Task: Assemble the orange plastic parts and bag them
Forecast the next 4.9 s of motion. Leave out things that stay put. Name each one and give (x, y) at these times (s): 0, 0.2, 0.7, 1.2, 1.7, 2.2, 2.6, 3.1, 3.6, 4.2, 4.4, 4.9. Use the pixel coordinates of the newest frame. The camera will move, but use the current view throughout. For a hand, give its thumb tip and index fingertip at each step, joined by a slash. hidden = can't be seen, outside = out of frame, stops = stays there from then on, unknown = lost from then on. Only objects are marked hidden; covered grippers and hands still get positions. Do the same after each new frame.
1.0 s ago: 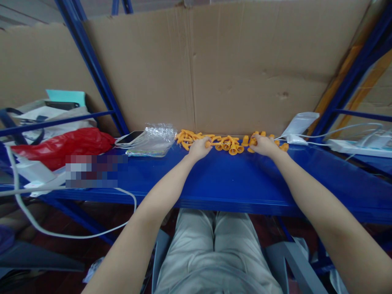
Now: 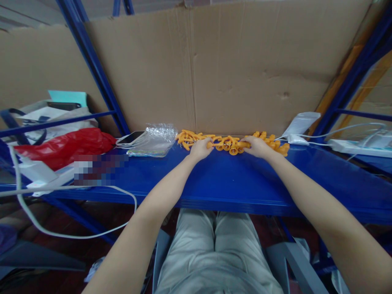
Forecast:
right hand: (243, 147)/(237, 142) (240, 147)/(233, 141) (241, 146)/(234, 141) (235, 147)/(228, 138) (236, 143)/(232, 130) (235, 137)/(235, 136) (235, 136)/(236, 141) (233, 136)/(238, 148) (233, 139)/(232, 144) (234, 135)/(233, 146) (233, 141)/(232, 143) (232, 138)/(234, 146)

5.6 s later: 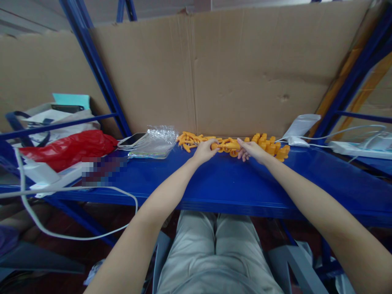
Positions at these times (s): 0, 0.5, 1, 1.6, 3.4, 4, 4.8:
orange plastic horn-shaped tube: (232, 145) (232, 145) (231, 146) (232, 141) (232, 141) (234, 143) (228, 138)
right hand: (234, 137)/(234, 150) (237, 134)/(234, 149) (234, 141)/(233, 148) (239, 154)/(243, 160) (238, 155)/(241, 158) (242, 153)/(241, 148) (240, 154)/(237, 148)

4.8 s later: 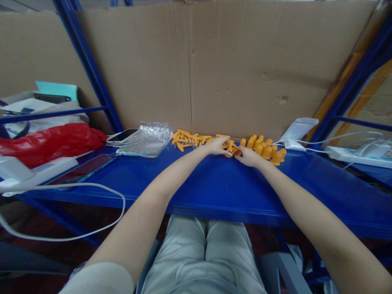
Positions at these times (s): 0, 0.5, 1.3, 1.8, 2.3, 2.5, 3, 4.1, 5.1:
clear plastic bag with colorful header: (145, 141) (145, 141) (145, 141) (152, 131) (160, 118) (184, 127) (189, 157) (183, 155) (179, 150)
left hand: (231, 155)/(229, 144) (230, 155)/(230, 141) (167, 148)/(160, 142) unknown
right hand: (236, 155)/(233, 150) (235, 156)/(232, 151) (233, 157)/(231, 147) (233, 157)/(231, 147) (234, 157)/(230, 147) (234, 157)/(231, 147) (234, 157)/(231, 147) (234, 157)/(231, 146) (225, 145)/(229, 141)

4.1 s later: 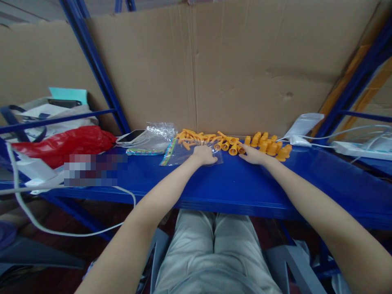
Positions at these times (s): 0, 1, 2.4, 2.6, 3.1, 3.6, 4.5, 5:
orange plastic horn-shaped tube: (226, 137) (227, 138) (232, 132) (235, 128) (229, 139) (224, 147) (222, 150) (217, 155)
clear plastic bag with colorful header: (191, 153) (187, 148) (189, 149) (189, 149) (185, 150) (183, 151) (196, 149) (197, 151)
left hand: (217, 158)/(209, 154) (207, 155)/(207, 155) (208, 156)/(208, 158) (209, 157)/(209, 159) (209, 152)/(206, 157) (211, 151)/(208, 155) (215, 150)/(214, 154) (215, 146)/(213, 152)
right hand: (239, 154)/(235, 144) (230, 142)/(233, 139) (233, 137)/(236, 134) (236, 134)/(239, 128) (232, 144)/(229, 136) (227, 150)/(225, 143) (220, 155)/(221, 147) (217, 160)/(220, 151)

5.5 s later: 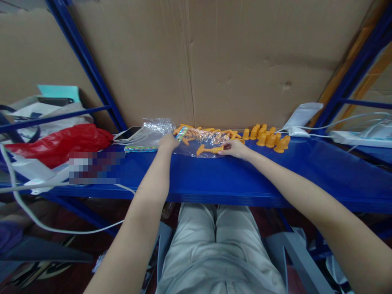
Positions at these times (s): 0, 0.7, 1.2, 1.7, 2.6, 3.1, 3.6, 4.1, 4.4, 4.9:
orange plastic horn-shaped tube: (213, 150) (208, 148) (207, 150) (208, 150) (207, 150) (201, 149) (197, 150) (194, 150) stops
left hand: (180, 142)/(173, 140) (178, 148)/(179, 149) stops
right hand: (216, 153)/(220, 150) (206, 146)/(215, 143) (210, 138)/(219, 146) (209, 144)/(210, 146) (212, 155)/(212, 151) (206, 152)/(205, 146) (204, 152)/(204, 147) (198, 153)/(200, 151) (198, 153)/(198, 150) (195, 153)/(195, 150)

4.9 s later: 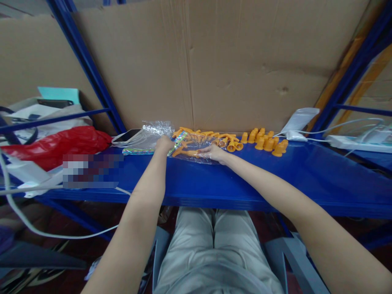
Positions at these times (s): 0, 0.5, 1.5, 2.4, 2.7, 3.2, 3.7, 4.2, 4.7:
left hand: (173, 144)/(168, 142) (174, 144)/(172, 141) (199, 137)/(199, 133) (200, 139)/(198, 136) stops
right hand: (194, 157)/(194, 153) (195, 159)/(192, 154) (198, 158)/(193, 156) (198, 158)/(199, 159) (196, 158)/(197, 159) (196, 159)/(197, 157) (198, 158)/(194, 157) (206, 153)/(200, 154) (236, 143)/(237, 141)

